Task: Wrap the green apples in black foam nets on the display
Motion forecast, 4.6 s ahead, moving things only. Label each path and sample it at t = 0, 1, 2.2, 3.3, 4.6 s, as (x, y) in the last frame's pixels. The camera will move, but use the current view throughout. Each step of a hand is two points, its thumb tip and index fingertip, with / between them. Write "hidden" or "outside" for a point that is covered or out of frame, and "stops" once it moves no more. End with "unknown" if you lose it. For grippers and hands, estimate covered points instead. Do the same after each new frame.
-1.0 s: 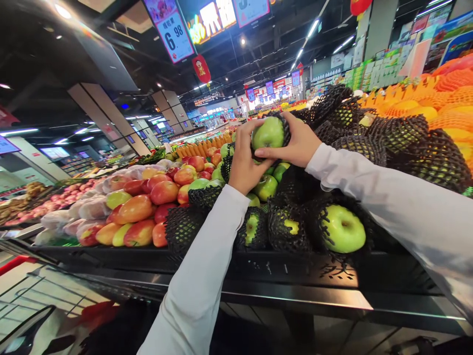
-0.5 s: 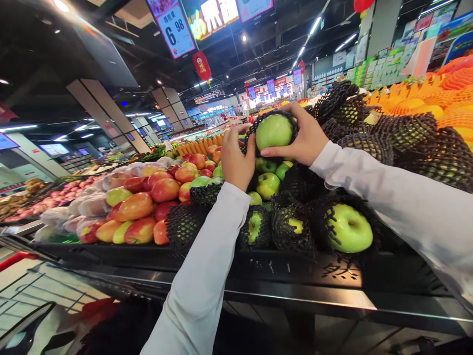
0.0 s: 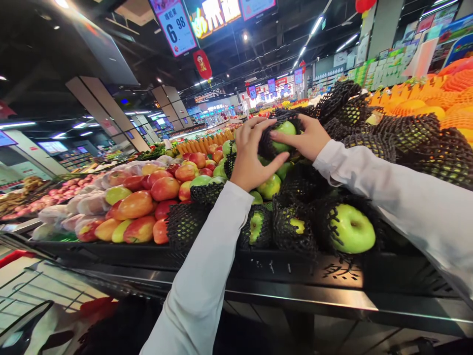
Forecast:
green apple in black foam net: (281, 138) (277, 152) (280, 159) (283, 163) (283, 163)
black foam net: hidden hidden (269, 136) (270, 120) (263, 126)
left hand: (288, 156)/(278, 123) (281, 171)/(272, 138) (274, 176)/(274, 156) (244, 130)/(236, 116) (271, 143)/(244, 102)
right hand: (266, 136)/(274, 126) (276, 137)/(274, 137) (272, 173)/(268, 147) (284, 111)/(286, 107) (282, 117)/(272, 124)

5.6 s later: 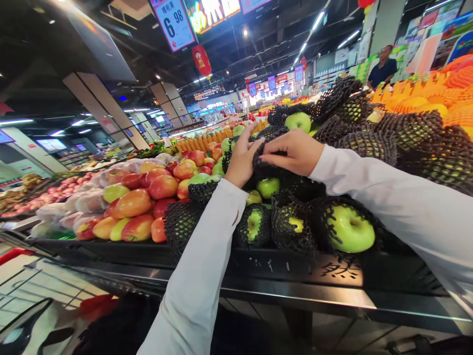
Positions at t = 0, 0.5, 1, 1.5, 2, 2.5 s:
green apple in black foam net: (282, 161) (282, 161) (282, 161) (278, 132) (264, 139) (264, 139)
black foam net: (269, 150) (270, 151) (298, 105) (291, 110) (284, 115) (308, 81)
left hand: (262, 133)/(264, 121) (246, 127)/(242, 121) (258, 175)/(243, 156) (286, 149)/(277, 114) (246, 143)/(246, 129) (240, 189)/(236, 180)
right hand: (257, 159)/(269, 168) (264, 167)/(268, 164) (269, 121)/(257, 139) unknown

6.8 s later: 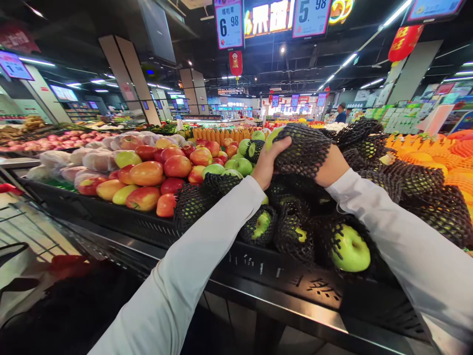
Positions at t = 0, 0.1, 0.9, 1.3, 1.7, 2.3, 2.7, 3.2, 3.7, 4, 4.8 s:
black foam net: (301, 151) (296, 148) (301, 152) (309, 156) (291, 145) (299, 154) (296, 155) (307, 142) (311, 141) (301, 153) (281, 144)
green apple: (278, 143) (280, 145) (292, 151) (286, 154) (282, 151) (296, 157) (295, 156) (302, 143) (307, 140) (300, 152) (277, 145)
left hand: (289, 136)/(293, 134) (279, 131)/(289, 131) (288, 135)/(296, 137) (297, 142)/(302, 144) (274, 130)/(286, 141) (294, 138)/(290, 146) (285, 130)/(276, 140) (281, 128)/(275, 139) (294, 148)/(283, 136) (305, 174)/(301, 129) (288, 148)/(266, 139)
right hand: (284, 164)/(284, 147) (284, 163)/(285, 149) (291, 160)/(290, 144) (303, 150)/(305, 150) (304, 157)/(302, 153) (292, 165)/(293, 148) (291, 164)/(296, 146) (303, 142)/(318, 125) (308, 139)/(320, 125) (295, 152)/(301, 141) (294, 173)/(296, 172)

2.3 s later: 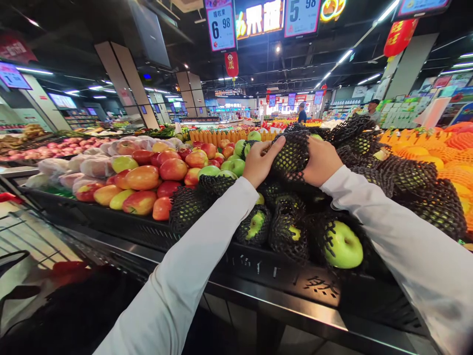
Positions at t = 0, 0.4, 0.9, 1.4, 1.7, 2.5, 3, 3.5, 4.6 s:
black foam net: (291, 153) (289, 154) (299, 141) (304, 139) (294, 151) (274, 143) (266, 155) (262, 157) hidden
green apple: (288, 156) (288, 155) (294, 142) (300, 139) (292, 151) (270, 144) (266, 152) (262, 157) hidden
black foam net: hidden hidden hidden hidden hidden hidden (299, 133) (299, 133) (281, 140)
left hand: (285, 137)/(283, 145) (276, 130)/(268, 140) (272, 128)/(267, 139) (286, 147)/(275, 135) (298, 173)/(291, 129) (281, 148)/(259, 140) (278, 166)/(261, 140) (271, 151)/(259, 158) (282, 144)/(282, 144)
right hand: (285, 164)/(285, 147) (284, 163)/(288, 145) (294, 141)/(309, 123) (300, 138)/(312, 123) (287, 151)/(294, 140) (289, 172)/(291, 171) (288, 172)/(288, 164) (289, 167)/(289, 161) (309, 144)/(303, 141)

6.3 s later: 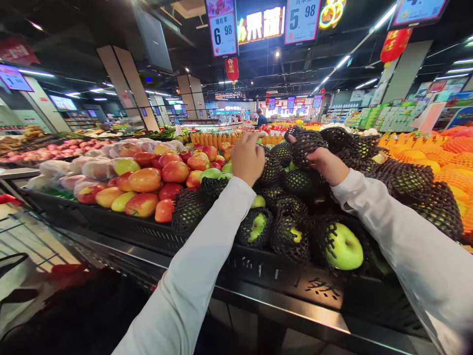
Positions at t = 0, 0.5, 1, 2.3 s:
black foam net: hidden (304, 148) (314, 142) (314, 157)
left hand: (257, 149)/(267, 140) (245, 168)/(242, 163) (248, 166)/(244, 158) (304, 181)/(308, 142)

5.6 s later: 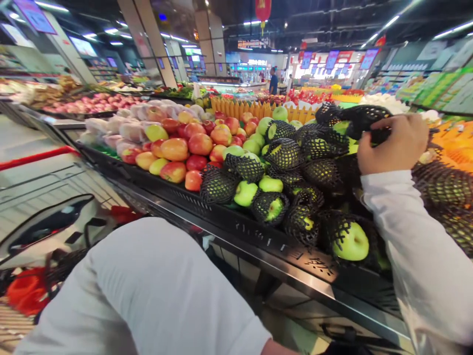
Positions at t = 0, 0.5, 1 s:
black foam net: (364, 120) (365, 106) (366, 117)
green apple: (355, 123) (362, 114) (366, 124)
right hand: (359, 136)/(371, 126) (363, 131)/(371, 112) (359, 136)/(360, 128)

